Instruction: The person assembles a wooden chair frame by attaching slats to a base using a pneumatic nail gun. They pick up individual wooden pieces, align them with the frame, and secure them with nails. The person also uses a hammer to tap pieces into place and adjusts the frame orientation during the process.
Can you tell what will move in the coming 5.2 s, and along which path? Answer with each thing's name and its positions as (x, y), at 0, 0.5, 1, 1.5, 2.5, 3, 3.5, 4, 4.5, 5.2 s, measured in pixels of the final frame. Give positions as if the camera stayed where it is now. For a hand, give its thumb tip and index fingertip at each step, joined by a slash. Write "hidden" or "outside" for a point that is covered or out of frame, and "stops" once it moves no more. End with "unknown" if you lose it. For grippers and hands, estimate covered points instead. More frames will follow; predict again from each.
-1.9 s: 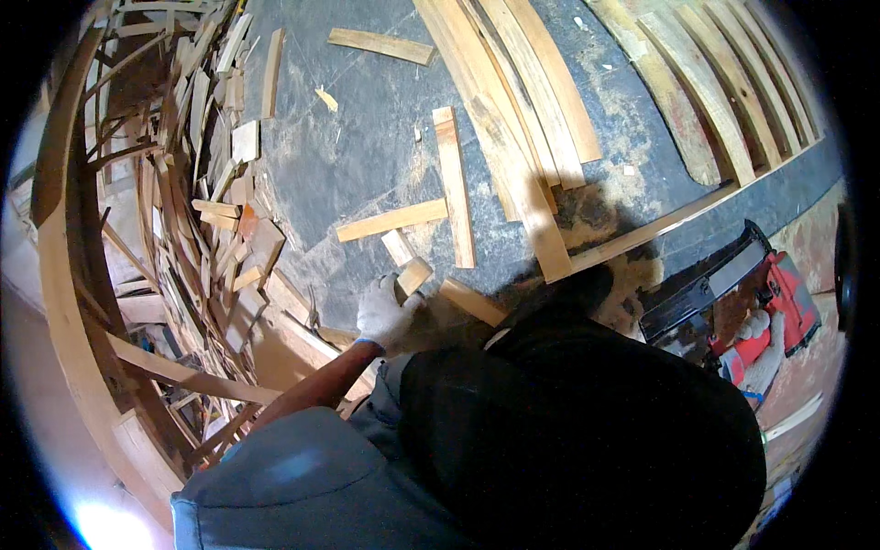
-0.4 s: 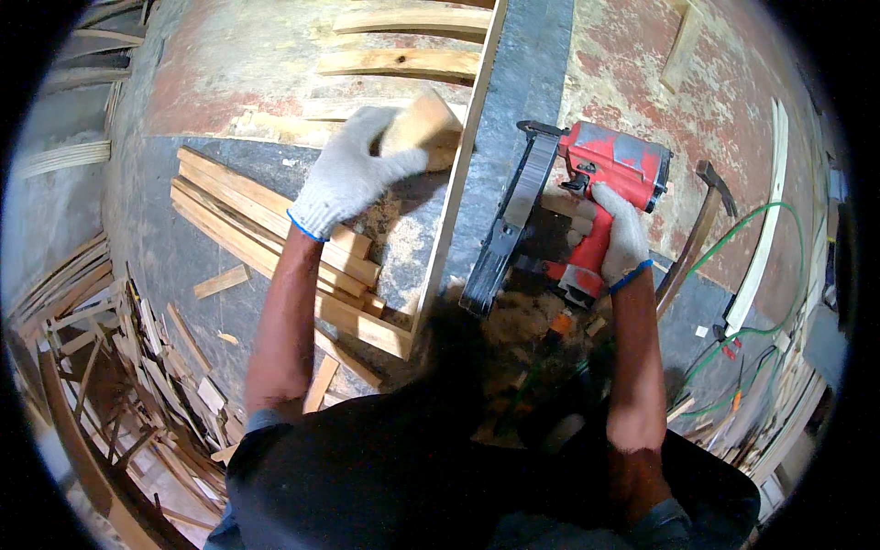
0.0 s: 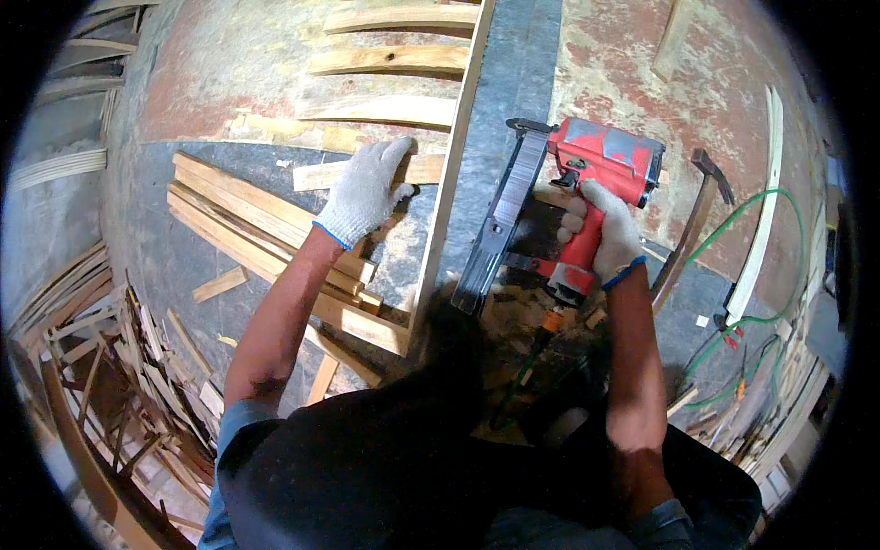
red pneumatic nail gun: (577, 190) (576, 197) (577, 203) (561, 211) (608, 190) (638, 185) (653, 192) (671, 168) (676, 177) (677, 183)
pale wooden slat with grey streaks: (369, 173) (360, 181) (346, 172) (363, 169) (425, 251) (442, 223) (357, 129) (242, 361) (257, 410) (257, 410)
left hand: (408, 184)/(410, 145) (387, 183)/(395, 153) (374, 181)/(388, 143) (374, 183)/(395, 141) (448, 267)/(446, 231) (478, 215)/(456, 192) (341, 104)/(363, 102) (255, 330)/(239, 321) (353, 417)/(344, 409) (317, 353)/(297, 354)
right hand: (589, 180)/(579, 188) (589, 190)/(580, 198) (589, 197)/(585, 209) (576, 219)/(575, 233) (609, 195)/(612, 204) (641, 183)/(639, 189) (654, 187)/(650, 197) (680, 176)/(687, 192) (692, 178)/(701, 206) (692, 182)/(703, 210)

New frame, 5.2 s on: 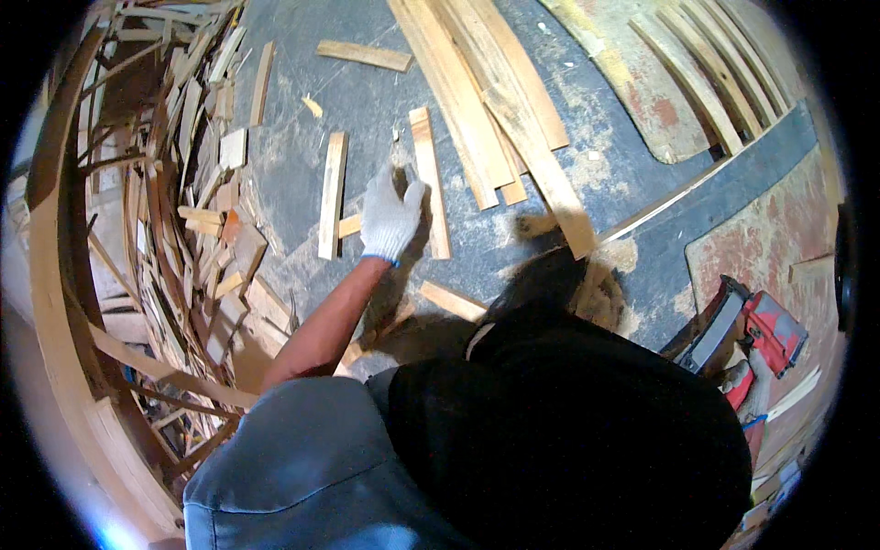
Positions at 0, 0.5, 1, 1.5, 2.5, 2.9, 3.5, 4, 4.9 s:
red pneumatic nail gun: (749, 341) (745, 350) (746, 351) (746, 351) (743, 346) (743, 348) (743, 357) (757, 341) (719, 283)
wooden slat with reddish marked end: (430, 181) (423, 182) (454, 106) (461, 90) (378, 191) stops
tan wooden slat with dark grain: (364, 54) (364, 54) (364, 54) (364, 54) (364, 54) (364, 56) (383, 77) (660, 69) (648, 99)
left hand: (416, 185)/(391, 170) (417, 156)/(420, 144) (440, 135)/(436, 100) (478, 107)/(506, 78) (369, 113)/(360, 92) (377, 65)/(384, 49) (381, 85)/(373, 76) (650, 86)/(663, 48) (667, 140)/(693, 125)
right hand: (756, 350)/(747, 372) (754, 356)/(744, 374) (754, 357)/(744, 376) (751, 357)/(745, 373) (753, 358)/(742, 367) (753, 356)/(741, 355) (752, 359)/(742, 366) (753, 340)/(750, 350) (723, 301)/(718, 278)

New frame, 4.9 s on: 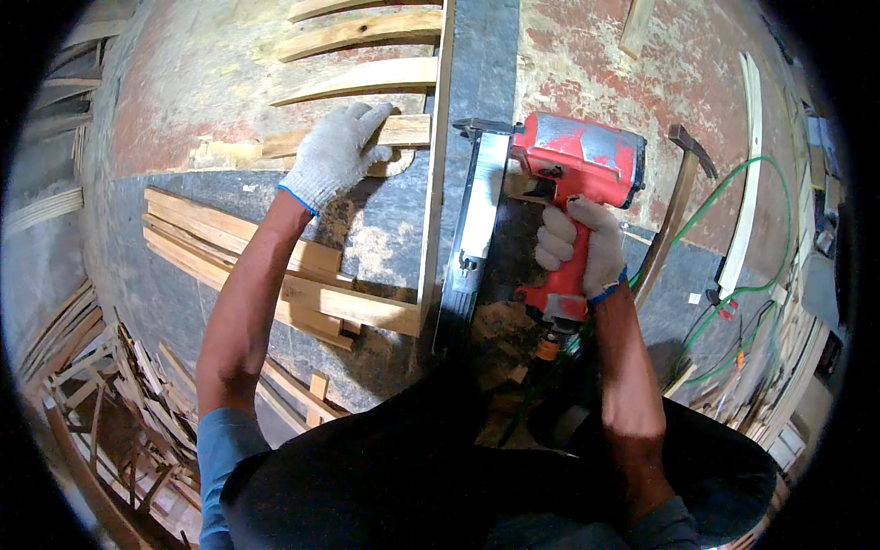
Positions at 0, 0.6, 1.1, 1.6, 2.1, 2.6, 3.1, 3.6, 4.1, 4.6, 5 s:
red pneumatic nail gun: (553, 190) (542, 190) (541, 191) (540, 196) (539, 197) (537, 199) (561, 207) (573, 152) stops
pale wooden slat with grey streaks: hidden hidden hidden hidden hidden hidden hidden (281, 421) (279, 411) (279, 411) (286, 383)
wooden slat with reddish marked end: (300, 389) (300, 389) (300, 389) (300, 389) (300, 389) (300, 389) (300, 389) (300, 389) (300, 378) (268, 406) (273, 372)
tan wooden slat with dark grain: (346, 136) (348, 132) (347, 133) (346, 134) (347, 132) (345, 133) (371, 138) (337, 134) stops
left hand: (386, 150)/(387, 106) (386, 149)/(389, 104) (385, 147)/(386, 105) (388, 149)/(386, 107) (385, 147)/(385, 106) (383, 148)/(386, 106) (404, 148)/(394, 107) (255, 368)/(252, 370) (324, 387)/(297, 390) (280, 411)/(266, 415) (289, 391)/(271, 388)
right hand: (575, 197)/(547, 187) (561, 193)/(548, 191) (557, 194)/(551, 202) (553, 196)/(552, 210) (554, 199)/(535, 202) (553, 200)/(518, 202) (575, 203)/(565, 217) (594, 142)/(575, 159) (599, 145)/(572, 160) (597, 141)/(591, 165) (593, 142)/(569, 158)

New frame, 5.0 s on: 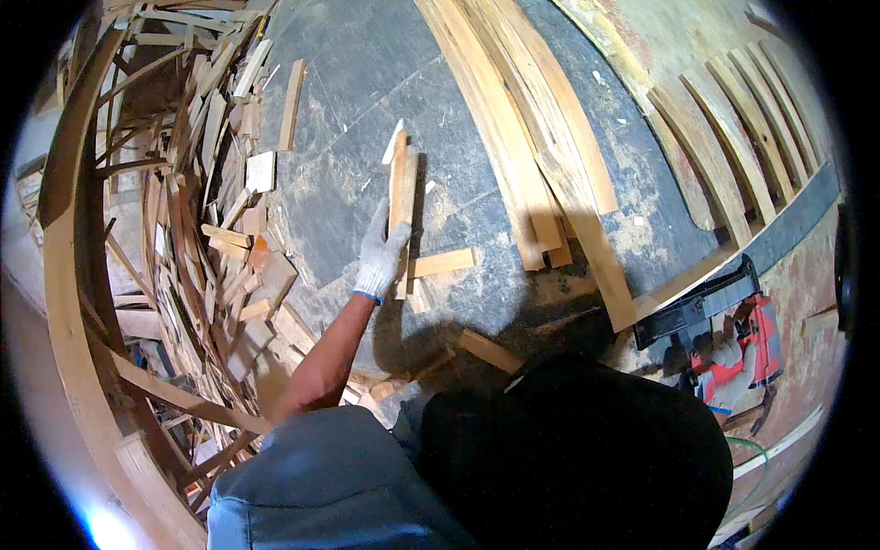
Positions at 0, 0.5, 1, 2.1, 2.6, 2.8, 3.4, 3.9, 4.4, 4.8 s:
red pneumatic nail gun: (737, 334) (742, 333) (798, 293) (805, 248) (805, 254) (805, 255) (800, 274) (799, 281) (790, 277) (796, 266)
wooden slat with reddish marked end: (396, 195) (373, 196) stops
wooden slat with round knot: (413, 373) (413, 373) (413, 373) (407, 373) (391, 332) stops
golden-brown wooden slat: (491, 352) (491, 352) (491, 352) (491, 352) (491, 352) (491, 352) (499, 356) (489, 337) (383, 327) (482, 244)
left hand: (403, 229)/(380, 205) (396, 268)/(379, 238) (402, 348)/(398, 321) (426, 396)/(425, 391) (407, 382)/(397, 373) (458, 382)/(453, 372) (503, 354)/(486, 357) (464, 312)/(449, 302) (324, 313)/(335, 297) (352, 350)/(348, 350)
right hand: (752, 342)/(737, 332) (758, 342)/(744, 354) (804, 296)/(801, 318) (802, 282)/(802, 291) (796, 285)/(796, 296) (795, 288)/(795, 299) (794, 292)/(793, 304) (791, 296)/(791, 306) (787, 289)/(787, 298) (799, 282)/(792, 287)

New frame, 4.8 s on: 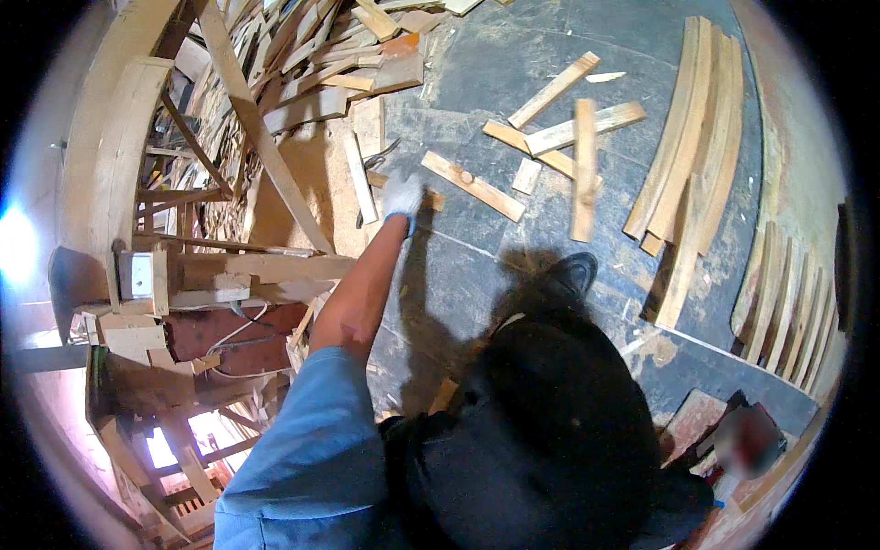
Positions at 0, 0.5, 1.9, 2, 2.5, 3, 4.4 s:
whitish wooden slat: (360, 177) (365, 176) (618, 171) (628, 176) (640, 188) (651, 194) (665, 246)
left hand: (420, 174)/(411, 172) (385, 209)/(379, 212) (588, 223)/(584, 205) (594, 225)/(592, 208) (607, 219)/(596, 208) (632, 227)/(612, 208) (640, 280)/(644, 277)
right hand: (731, 455)/(724, 453) (746, 439)/(740, 435) (725, 455)/(717, 467) stops

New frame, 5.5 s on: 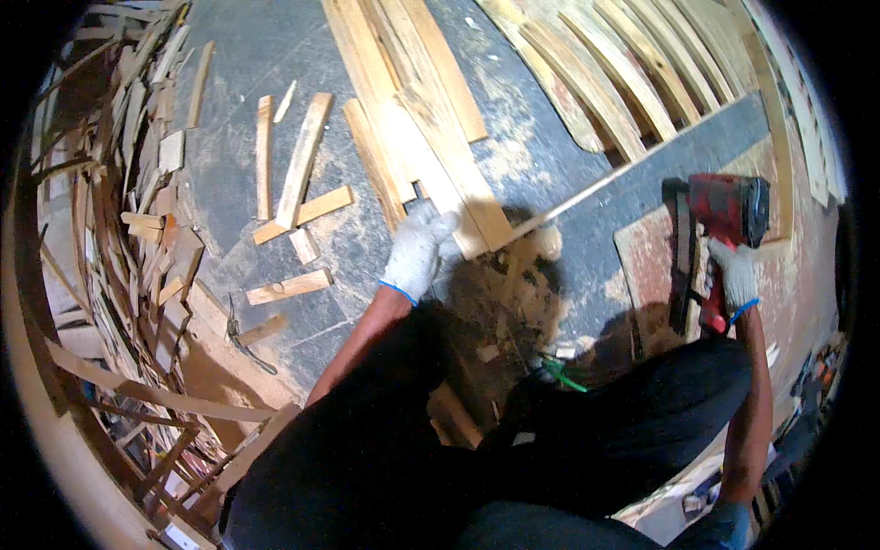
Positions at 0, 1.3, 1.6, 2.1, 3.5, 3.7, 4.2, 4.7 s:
red pneumatic nail gun: (716, 230) (713, 223) (710, 222) (693, 270) (617, 279) (617, 279) (613, 280) (608, 285)
whitish wooden slat: (430, 179) (526, 139) (522, 135) (534, 96) (539, 106) stops
left hand: (455, 217)/(461, 209) (536, 161)/(551, 164) (527, 132)/(540, 143) (523, 89)/(532, 92) (540, 104)/(549, 106) stops
right hand: (715, 242)/(715, 257) (705, 244)/(707, 261) (696, 246)/(697, 255) (694, 266)/(690, 269) (622, 291)/(613, 295) (623, 292)/(613, 294) (617, 289)/(605, 282) (615, 293)/(602, 287)

